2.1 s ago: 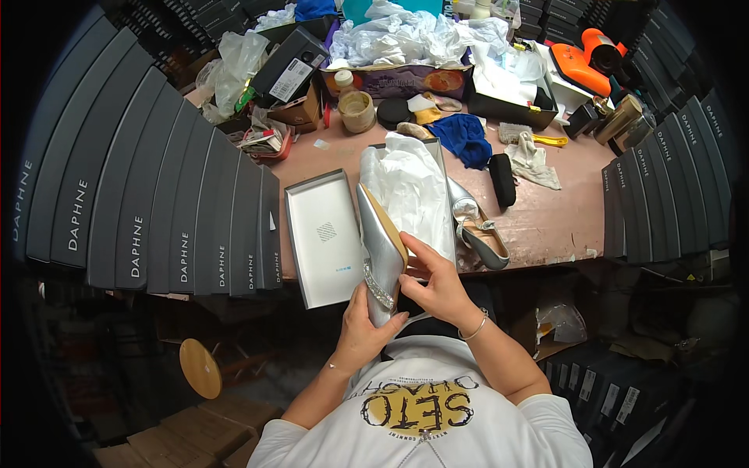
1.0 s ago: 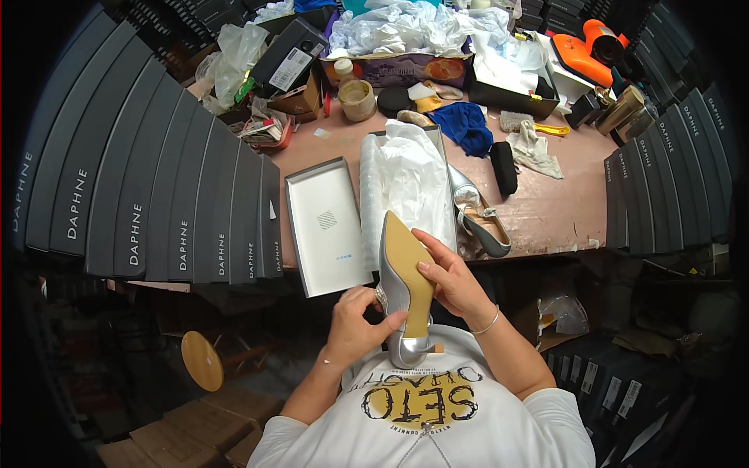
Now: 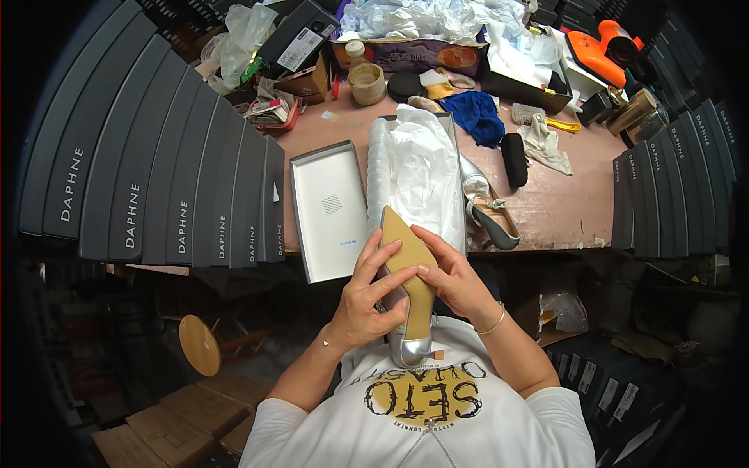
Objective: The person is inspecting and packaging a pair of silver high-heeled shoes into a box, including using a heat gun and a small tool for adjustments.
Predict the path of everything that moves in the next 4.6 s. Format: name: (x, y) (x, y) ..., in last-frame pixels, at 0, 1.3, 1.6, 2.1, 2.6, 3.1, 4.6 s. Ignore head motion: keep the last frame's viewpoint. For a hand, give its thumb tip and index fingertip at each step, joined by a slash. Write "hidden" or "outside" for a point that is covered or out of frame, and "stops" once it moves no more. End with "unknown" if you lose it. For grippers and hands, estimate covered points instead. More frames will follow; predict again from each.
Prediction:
silver high-heeled shoe: (408, 284) (407, 285) (407, 286) (407, 286) (407, 286) (403, 285) (388, 288)
left hand: (399, 300)/(416, 271) (396, 301)/(411, 266) (395, 299)/(408, 267) (395, 300)/(408, 267) (395, 299)/(406, 265) (382, 284)/(379, 246) (386, 308)/(378, 269)

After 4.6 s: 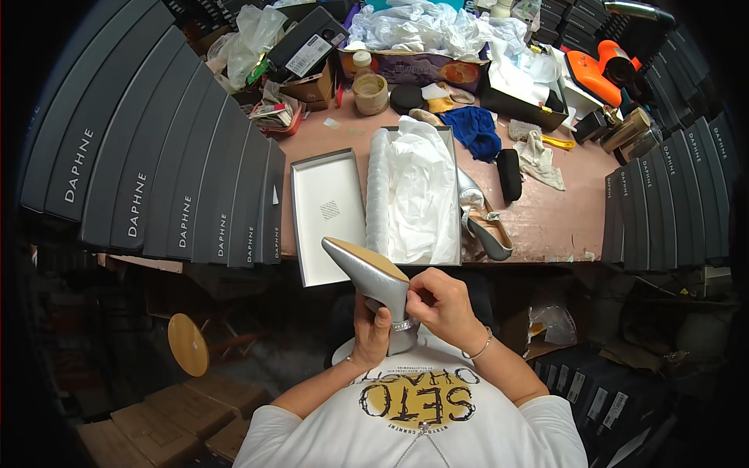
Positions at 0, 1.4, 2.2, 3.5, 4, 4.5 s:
silver high-heeled shoe: (384, 292) (374, 305) (386, 282) (414, 249) (406, 259) (406, 259)
left hand: (383, 312)/(375, 275) (380, 329)/(386, 296) (363, 278)/(400, 276) (397, 291)/(397, 281) stops
right hand: (411, 294)/(414, 289) (406, 305)/(410, 299) (440, 268)/(422, 267) (447, 317)/(426, 268) (434, 326)/(428, 264) (436, 327)/(430, 265)

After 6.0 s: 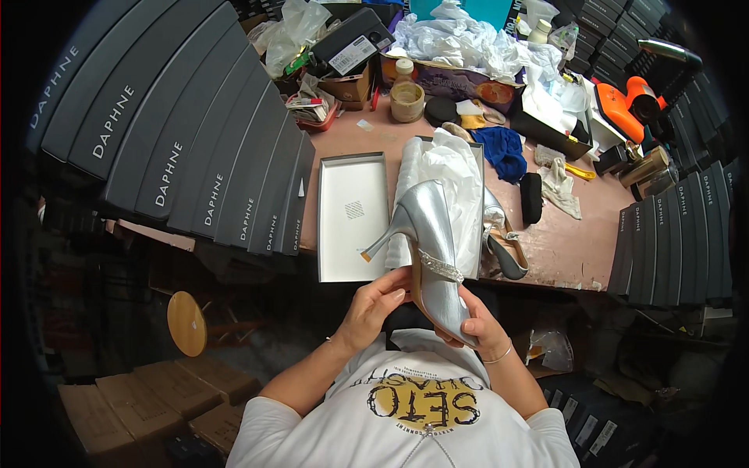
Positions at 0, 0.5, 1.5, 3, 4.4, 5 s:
left hand: (400, 288)/(415, 270) (410, 292)/(417, 272) (404, 305)/(413, 273) (406, 297)/(413, 271) (424, 318)/(415, 301) (416, 323)/(411, 310)
right hand: (467, 326)/(434, 286) (455, 330)/(431, 284) (448, 334)/(429, 280) (448, 332)/(430, 278) (447, 325)/(434, 277) (454, 324)/(429, 282)

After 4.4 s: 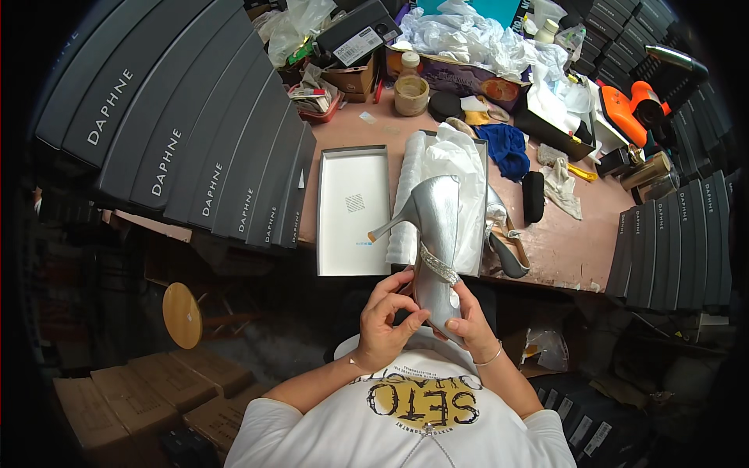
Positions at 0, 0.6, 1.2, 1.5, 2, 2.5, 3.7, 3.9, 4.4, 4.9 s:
silver high-heeled shoe: (435, 255) (435, 256) (421, 256) (420, 259) (420, 267) (438, 260) (421, 267) (423, 265) (439, 252) (411, 313)
left hand: (425, 315)/(417, 297) (418, 320)/(413, 307) (401, 289)/(401, 279) (400, 291)/(402, 283) (406, 296)/(409, 288) (410, 293)/(409, 289) (404, 293)/(407, 284) (408, 293)/(411, 283) (316, 263)/(314, 264) (426, 306)/(444, 274)
right hand: (449, 322)/(435, 273) (456, 321)/(430, 278) (435, 327)/(432, 273) (436, 332)/(434, 275) (442, 335)/(437, 279) (466, 324)/(440, 284) (445, 332)/(441, 275) (446, 330)/(444, 275) (478, 312)/(454, 270) (466, 297)/(438, 265)

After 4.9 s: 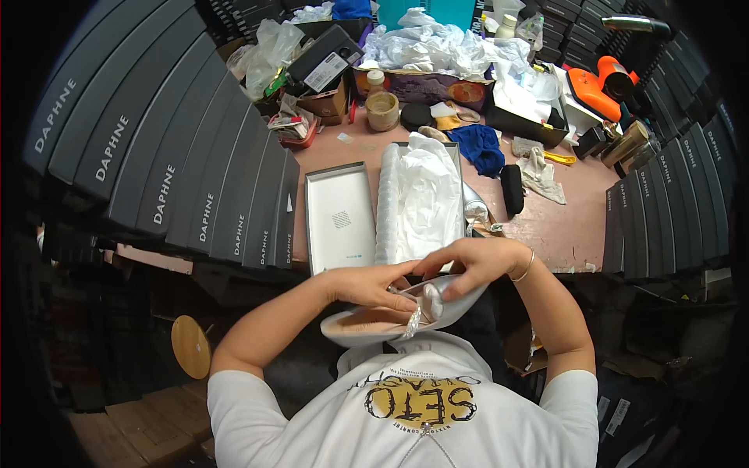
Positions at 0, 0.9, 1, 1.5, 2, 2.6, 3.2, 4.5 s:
silver high-heeled shoe: (400, 314) (382, 296) (382, 299) (382, 303) (380, 291) (518, 166) (562, 86) (576, 41)
left hand: (414, 305)/(430, 274) (394, 292)/(375, 257) (397, 295)/(373, 257) (385, 292)/(368, 260) (369, 286)/(387, 250) (529, 148)/(520, 145) (568, 71)/(559, 79) (576, 29)/(577, 36)
right hand: (450, 291)/(421, 266) (410, 298)/(408, 290) (410, 299)/(409, 291) (407, 303)/(412, 298) (458, 272)/(457, 267) (586, 116)/(587, 116) (576, 89)/(580, 86) (575, 91)/(579, 85)

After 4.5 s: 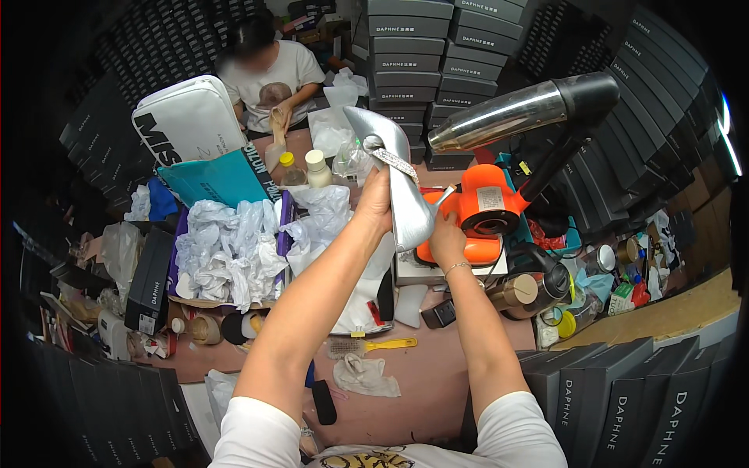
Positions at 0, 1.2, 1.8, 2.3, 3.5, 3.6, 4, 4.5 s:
silver high-heeled shoe: (399, 178) (402, 170) (403, 171) (403, 170) (368, 221) stops
left hand: (396, 156)/(406, 161) (398, 148)/(405, 150) (400, 148)/(404, 150) (400, 149)/(402, 151) (375, 212)/(370, 196) stops

